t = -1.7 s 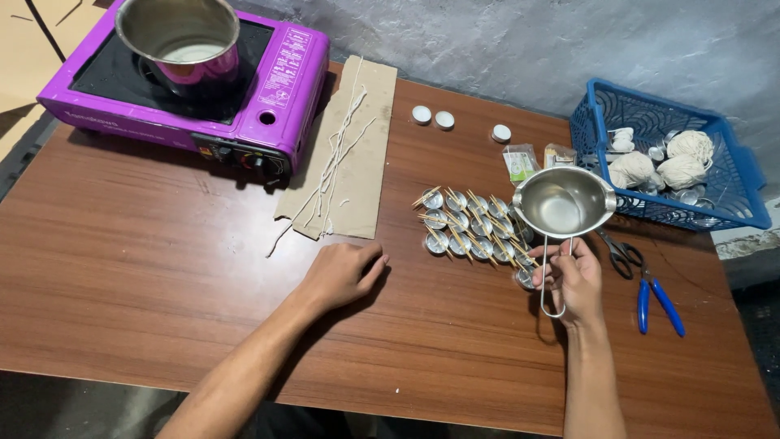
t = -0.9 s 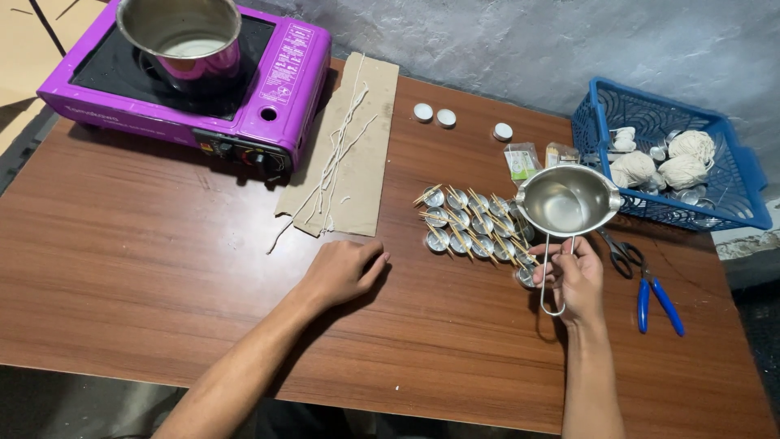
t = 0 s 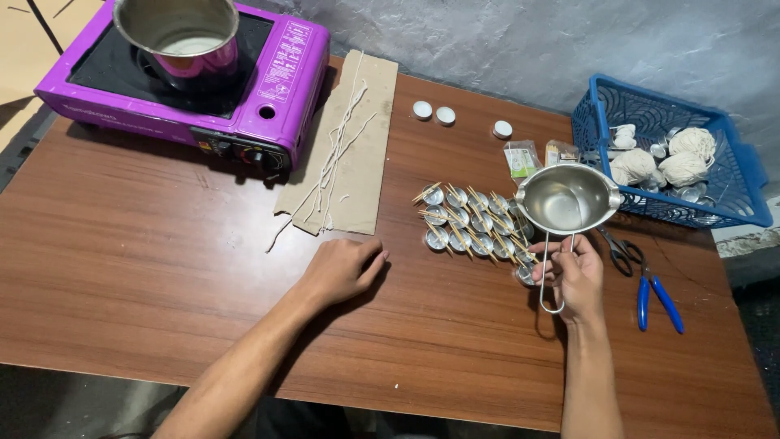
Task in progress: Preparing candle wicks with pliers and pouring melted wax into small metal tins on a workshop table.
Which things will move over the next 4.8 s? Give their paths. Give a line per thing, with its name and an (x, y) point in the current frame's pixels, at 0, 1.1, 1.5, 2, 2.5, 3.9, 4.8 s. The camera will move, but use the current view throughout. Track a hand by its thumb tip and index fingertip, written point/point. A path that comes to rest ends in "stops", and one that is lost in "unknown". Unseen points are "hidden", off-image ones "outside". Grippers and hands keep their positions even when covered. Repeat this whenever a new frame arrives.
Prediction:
steel wax pouring pot with wire handle: (568, 201) (546, 183) (537, 192) (541, 193) (545, 192) (544, 193) (525, 181)
right hand: (554, 252)/(564, 249) (545, 234)/(551, 234) (533, 244)/(543, 242) (533, 244)/(545, 244) (535, 244)/(547, 243) (539, 244)/(548, 243) (519, 232)/(528, 230)

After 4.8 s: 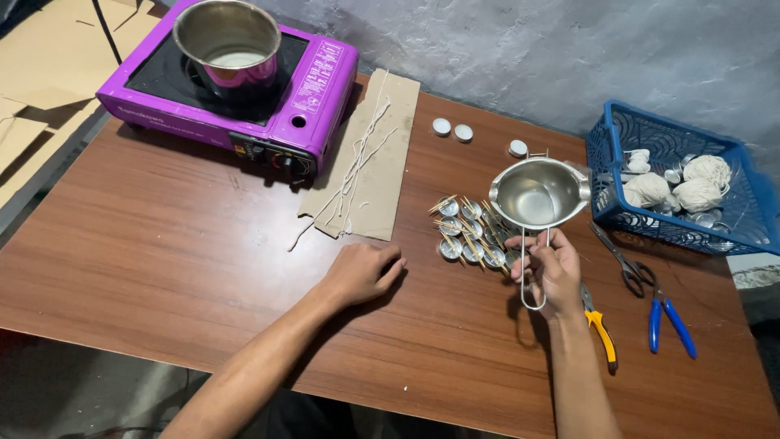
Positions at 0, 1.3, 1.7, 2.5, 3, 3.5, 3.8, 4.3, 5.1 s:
steel wax pouring pot with wire handle: (539, 196) (536, 199) (535, 200) (519, 198) (510, 198) (511, 197) (513, 197) (511, 196) (522, 209)
right hand: (531, 246)/(540, 244) (525, 250)/(536, 247) (526, 250)/(536, 248) (514, 248)/(523, 247) (504, 249)/(514, 247) (505, 248)/(515, 246) (505, 247)/(515, 245) (505, 247)/(514, 245) (523, 262)/(531, 258)

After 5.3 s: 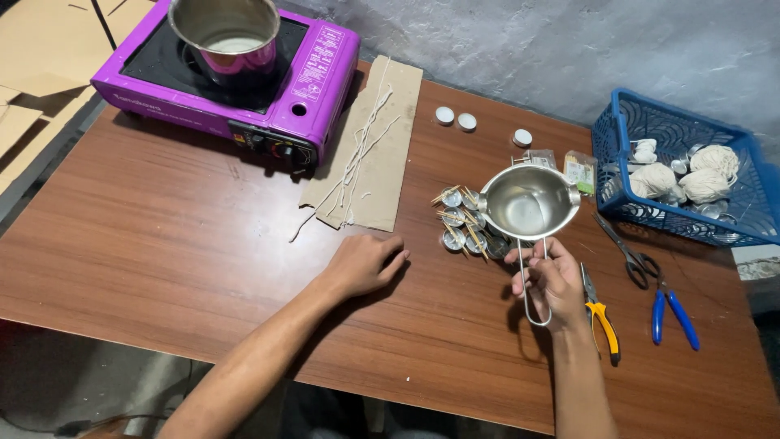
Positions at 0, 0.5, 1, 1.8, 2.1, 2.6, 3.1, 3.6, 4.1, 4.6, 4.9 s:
right hand: (530, 258)/(538, 254) (528, 261)/(536, 257) (519, 263)/(528, 259) (515, 263)/(524, 260) (515, 264)/(524, 260) (514, 263)/(523, 260) (514, 263)/(523, 260) (514, 263)/(523, 260) (514, 263)/(522, 260) (520, 261)/(528, 259) (523, 261)/(531, 259)

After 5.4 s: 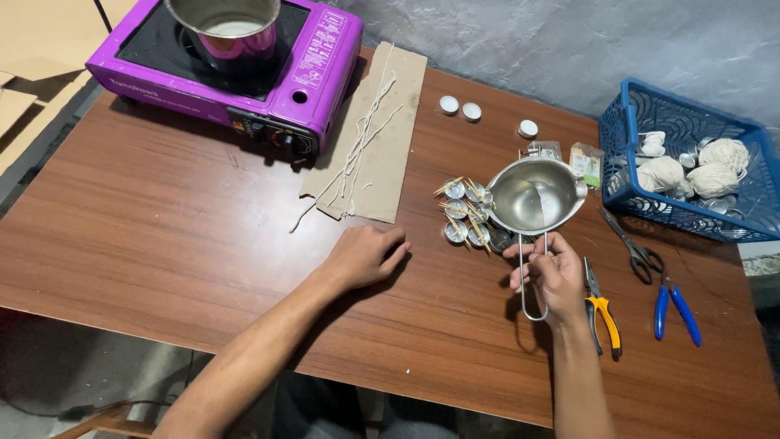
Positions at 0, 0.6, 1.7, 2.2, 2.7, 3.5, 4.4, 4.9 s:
steel wax pouring pot with wire handle: (535, 199) (535, 200) (541, 204) (543, 203) (543, 203) (575, 207) (567, 214) (563, 214)
right hand: (530, 254)/(538, 251) (531, 255)/(539, 252) (535, 258)/(543, 256) (536, 258)/(545, 255) (537, 258)/(546, 255) (568, 259)/(574, 257) (559, 267)/(566, 265) (554, 267)/(561, 264)

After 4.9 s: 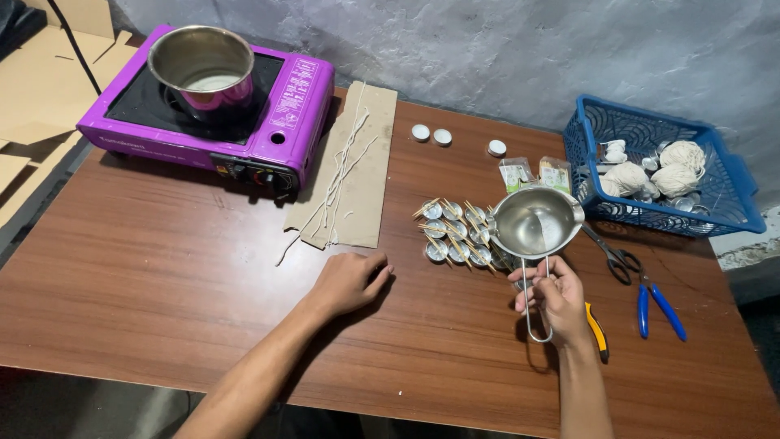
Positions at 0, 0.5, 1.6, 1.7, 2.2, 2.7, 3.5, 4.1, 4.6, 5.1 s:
steel wax pouring pot with wire handle: (535, 226) (536, 225) (538, 224) (538, 224) (540, 224) (542, 223) (561, 223) (564, 231) stops
right hand: (533, 277)/(540, 274) (534, 277)/(541, 274) (535, 277)/(542, 273) (536, 277)/(543, 273) (536, 277)/(543, 273) (536, 277)/(543, 273) (557, 275)/(563, 271) (561, 283)/(566, 279) (555, 286)/(560, 282) (554, 286)/(559, 281)

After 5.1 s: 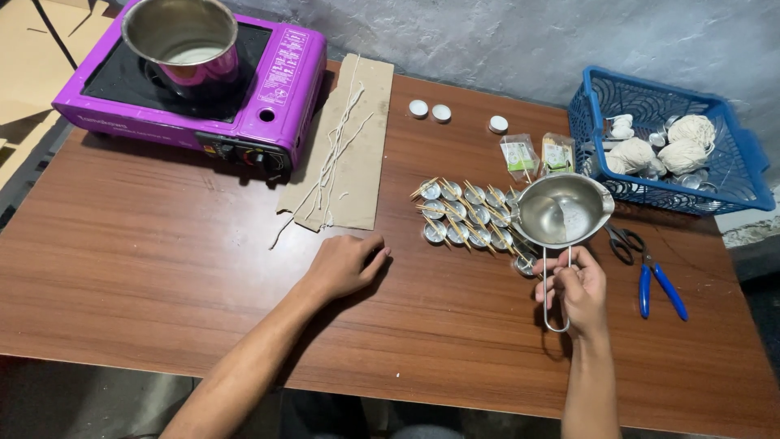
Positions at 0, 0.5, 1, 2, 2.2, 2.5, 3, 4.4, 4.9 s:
steel wax pouring pot with wire handle: (562, 213) (562, 213) (560, 214) (582, 214) (580, 214) (582, 214) (583, 213) (583, 218) (596, 243)
right hand: (556, 268)/(561, 263) (556, 268)/(561, 263) (553, 268)/(559, 263) (577, 266)/(581, 262) (576, 266)/(578, 262) (576, 265)/(579, 262) (575, 265)/(579, 262) (583, 270)/(585, 267) (597, 298)/(599, 294)

